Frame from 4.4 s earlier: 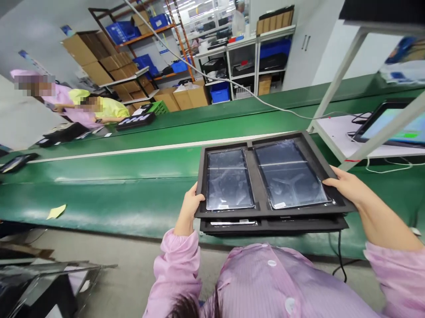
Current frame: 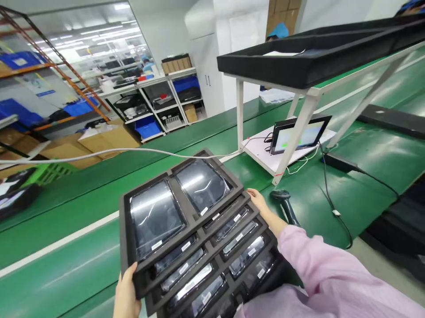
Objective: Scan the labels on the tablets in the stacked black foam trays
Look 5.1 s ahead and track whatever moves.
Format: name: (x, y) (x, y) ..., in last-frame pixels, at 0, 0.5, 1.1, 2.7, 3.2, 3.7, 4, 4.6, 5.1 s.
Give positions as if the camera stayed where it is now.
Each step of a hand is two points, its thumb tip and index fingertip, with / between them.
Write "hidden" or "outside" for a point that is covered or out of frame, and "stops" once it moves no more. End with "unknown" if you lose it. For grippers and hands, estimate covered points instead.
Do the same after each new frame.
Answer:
stack of black foam trays with tablets: (198, 234) (203, 246) (204, 260) (182, 272) (184, 270) (187, 272) (188, 273) (188, 274) (189, 267)
black handheld barcode scanner: (285, 204) (279, 201) (232, 216) (203, 282) (224, 259) (242, 237) (243, 240) (264, 243) (226, 300)
left hand: (138, 259)/(138, 253) (137, 266)/(135, 260) (135, 270)/(133, 261) (139, 269)/(129, 252) (138, 267)/(129, 251) (136, 267)/(127, 250) (136, 265)/(127, 250) (136, 266)/(127, 250) (139, 268)/(129, 251)

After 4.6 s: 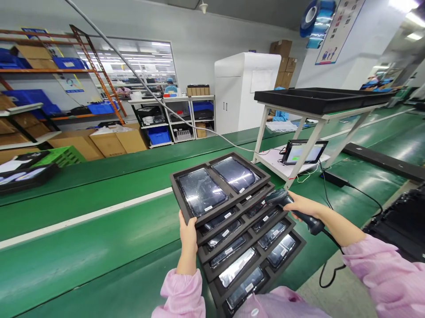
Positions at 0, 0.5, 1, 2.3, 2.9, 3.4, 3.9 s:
stack of black foam trays with tablets: (232, 230) (233, 225) (234, 223) (230, 221) (232, 222) (232, 223) (237, 220)
black handheld barcode scanner: (294, 207) (271, 239) (257, 246) (287, 237) (307, 235) (314, 244) (285, 277)
right hand: (284, 208)/(278, 195) (265, 243)/(255, 219) (249, 250)/(244, 228) (279, 237)/(278, 227) (298, 237)/(292, 224) (304, 243)/(298, 228) (281, 284)/(268, 258)

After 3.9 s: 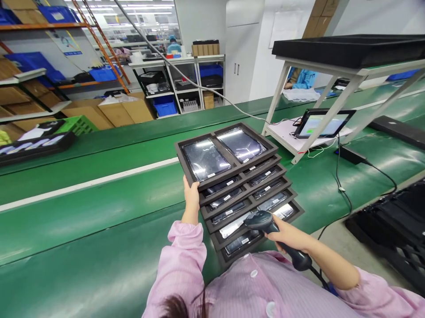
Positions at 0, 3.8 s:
stack of black foam trays with tablets: (236, 187) (253, 185)
left hand: (198, 183)/(187, 173) (201, 189)/(198, 190)
right hand: (270, 239)/(262, 220) (273, 153)/(270, 152)

